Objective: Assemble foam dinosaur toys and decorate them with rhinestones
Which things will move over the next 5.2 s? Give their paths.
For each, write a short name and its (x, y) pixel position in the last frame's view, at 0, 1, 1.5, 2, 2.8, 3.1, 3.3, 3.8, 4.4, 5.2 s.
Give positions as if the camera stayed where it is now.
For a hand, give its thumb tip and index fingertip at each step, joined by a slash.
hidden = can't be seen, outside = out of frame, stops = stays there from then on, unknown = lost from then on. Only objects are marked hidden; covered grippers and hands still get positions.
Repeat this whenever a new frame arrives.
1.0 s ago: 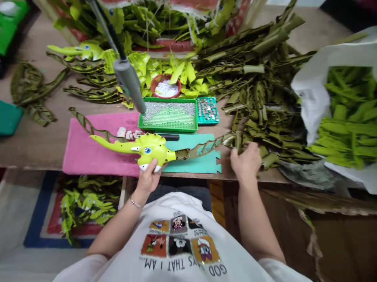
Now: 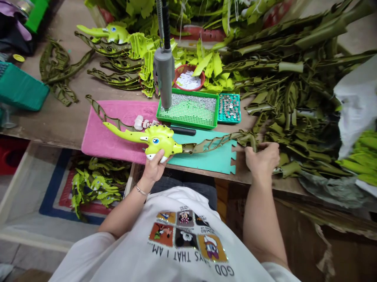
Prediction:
olive handle cover: (264, 146) (183, 155) (181, 155) (193, 152) (190, 151) hidden hidden hidden hidden (190, 151)
lime curved shell piece: hidden hidden hidden hidden hidden (333, 116) (263, 116) (255, 116) (249, 117) (215, 152)
lime curved shell piece: hidden hidden hidden hidden hidden (334, 122) (256, 110) (244, 126) stops
lime curved shell piece: hidden hidden hidden hidden hidden (334, 106) (266, 120) (265, 113) (249, 109) (250, 115)
left hand: (166, 150)/(159, 137) (177, 157)/(172, 149) (177, 161)/(177, 156) (184, 153)/(194, 144) (182, 153)/(193, 144) (181, 154)/(194, 145) (180, 155)/(193, 146) (181, 154)/(192, 146) (181, 154)/(192, 146) (189, 160)/(187, 147)
right hand: (249, 148)/(259, 144) (184, 160)/(176, 157) (184, 164)/(183, 156) (222, 137)/(218, 132) outside (318, 120)/(333, 108) (256, 119)/(264, 110) (260, 111)/(264, 115) (263, 115)/(258, 108) (224, 150)/(223, 152)

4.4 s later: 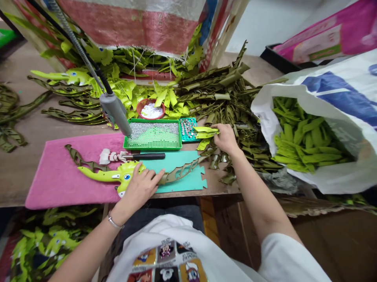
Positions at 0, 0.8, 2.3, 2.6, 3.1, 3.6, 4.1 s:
olive handle cover: hidden (161, 178) (170, 175) hidden hidden hidden hidden
lime curved shell piece: (206, 136) (184, 174) (186, 171) (179, 169) (177, 174) hidden hidden
lime curved shell piece: (203, 144) (203, 144) (203, 144) (205, 142) (208, 139) (170, 174) (165, 178)
left hand: (154, 181)/(163, 171) (161, 186)/(157, 174) (160, 184)/(162, 175) (160, 181)/(160, 175) (167, 175)/(167, 173) (166, 178)/(167, 178) (168, 168)/(163, 176)
right hand: (215, 134)/(211, 128) (190, 170)/(190, 171) (177, 176)/(178, 170) (202, 151)/(195, 150) (209, 140)/(204, 137) (172, 181)/(165, 176) (170, 181)/(166, 176)

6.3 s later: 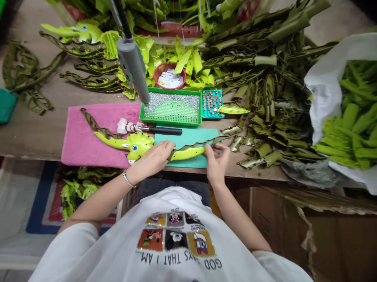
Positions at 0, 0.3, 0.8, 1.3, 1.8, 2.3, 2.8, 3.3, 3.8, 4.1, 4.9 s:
lime and olive dinosaur toy bow: (139, 146) (136, 139) (138, 125) (134, 124) (135, 132) (137, 149) (161, 152) (162, 148) stops
olive handle cover: hidden hidden hidden (159, 130) (157, 138) (159, 157) (185, 153) (189, 152) stops
lime curved shell piece: (187, 154) (203, 144) (201, 143) (200, 142) (199, 142) (182, 156) (206, 148) (208, 146) stops
handful of small silver screws: hidden hidden hidden hidden hidden hidden hidden hidden hidden (176, 105) (152, 157)
left hand: (165, 157)/(174, 149) (169, 150)/(180, 132) (177, 134)/(182, 125) (194, 137)/(194, 136) (192, 144)/(191, 140) (130, 153)/(138, 136) (144, 153)/(148, 138) (155, 141)/(163, 124) (178, 106)/(176, 102) (174, 99)/(178, 97) (147, 150)/(155, 146)
right hand: (203, 147)/(209, 146) (178, 153)/(172, 146) (180, 137)/(176, 132) (197, 139)/(197, 136) (202, 144)/(201, 141) (197, 153)/(190, 145) (213, 149)/(203, 140) (180, 112)/(168, 111) (185, 107)/(182, 110) (179, 104)/(175, 103) (176, 144)/(172, 142)

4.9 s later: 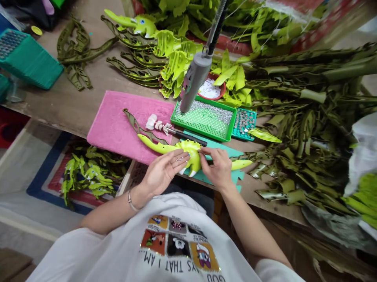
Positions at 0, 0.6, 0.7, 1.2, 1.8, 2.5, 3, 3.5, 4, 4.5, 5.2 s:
handful of small silver screws: (178, 160) (181, 159) (180, 158) (183, 156) (175, 154) (165, 161) (155, 160) (152, 159) (136, 153) (134, 152) (131, 151)
left hand: (175, 152)/(183, 150) (176, 153)/(184, 149) (175, 154)/(183, 150) (178, 151)/(185, 146) (171, 154)/(176, 147) (159, 158)/(166, 152) (152, 158)/(156, 151) (147, 157)/(151, 148) (131, 152)/(134, 143) (131, 148)/(133, 136) (126, 151)/(129, 142)
right hand: (202, 154)/(198, 150) (193, 162)/(191, 154) (191, 162)/(188, 155) (193, 157)/(196, 153) (191, 155)/(196, 149) (177, 153)/(177, 150) (167, 150)/(164, 147) (160, 153)/(157, 150) (142, 142)/(142, 135) (140, 145)/(139, 146) (143, 138)/(142, 135)

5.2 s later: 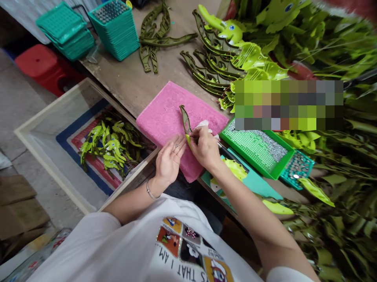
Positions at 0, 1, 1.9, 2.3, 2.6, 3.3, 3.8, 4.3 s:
lime and olive dinosaur toy bow: (232, 172) (232, 172) (232, 172) (232, 172) (232, 172) (232, 177) (229, 177) (222, 180)
olive handle cover: (254, 196) (254, 196) (254, 196) (254, 196) (254, 196) (246, 194) (248, 195) hidden
lime curved shell piece: (278, 208) (278, 208) (278, 208) (278, 208) (278, 208) (265, 203) (272, 205) (281, 206)
gray electric screwdriver: (290, 104) (290, 104) (290, 104) (290, 104) (290, 104) (290, 104) (289, 102) (247, 123)
handful of small silver screws: (177, 146) (206, 173) (241, 188) hidden hidden hidden hidden hidden
left hand: (172, 143)/(179, 136) (206, 169)/(213, 164) (240, 177)/(251, 180) (300, 124)/(295, 130) (294, 137)/(298, 135) (210, 155)/(196, 142) (210, 156)/(194, 149) (214, 156)/(197, 146)
right hand: (190, 137)/(192, 134) (224, 188)/(231, 189) (253, 197)/(259, 198) (289, 212)/(298, 217) (273, 208)/(284, 213) (285, 162)/(315, 150) (241, 119)/(249, 104) (207, 122)/(209, 115)

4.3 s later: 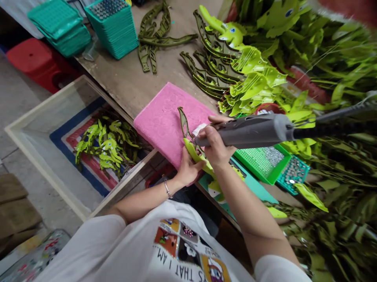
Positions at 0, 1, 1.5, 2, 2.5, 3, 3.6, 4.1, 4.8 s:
lime and olive dinosaur toy bow: (219, 185) (217, 181) (222, 182) (222, 181) (221, 181) (228, 180) (230, 181) (222, 173) (223, 176)
lime curved shell piece: (277, 212) (276, 212) (279, 214) (272, 213) (271, 211) hidden hidden hidden (255, 207)
gray electric screwdriver: (247, 132) (231, 127) (303, 140) (314, 199) (277, 184) (368, 229) outside outside outside
left hand: (212, 161)/(195, 150) (211, 161)/(195, 149) (212, 161)/(196, 148) (212, 161)/(195, 149) (213, 161)/(194, 148) (212, 161)/(196, 143) (207, 166)/(194, 147) (216, 189)/(213, 179) (216, 187)/(217, 177)
right hand: (207, 128)/(208, 121) (187, 129)/(193, 133) (233, 133)/(232, 131) (246, 171)/(253, 170) (223, 169)/(230, 166) (292, 188)/(294, 187) (292, 193)/(292, 189) unknown

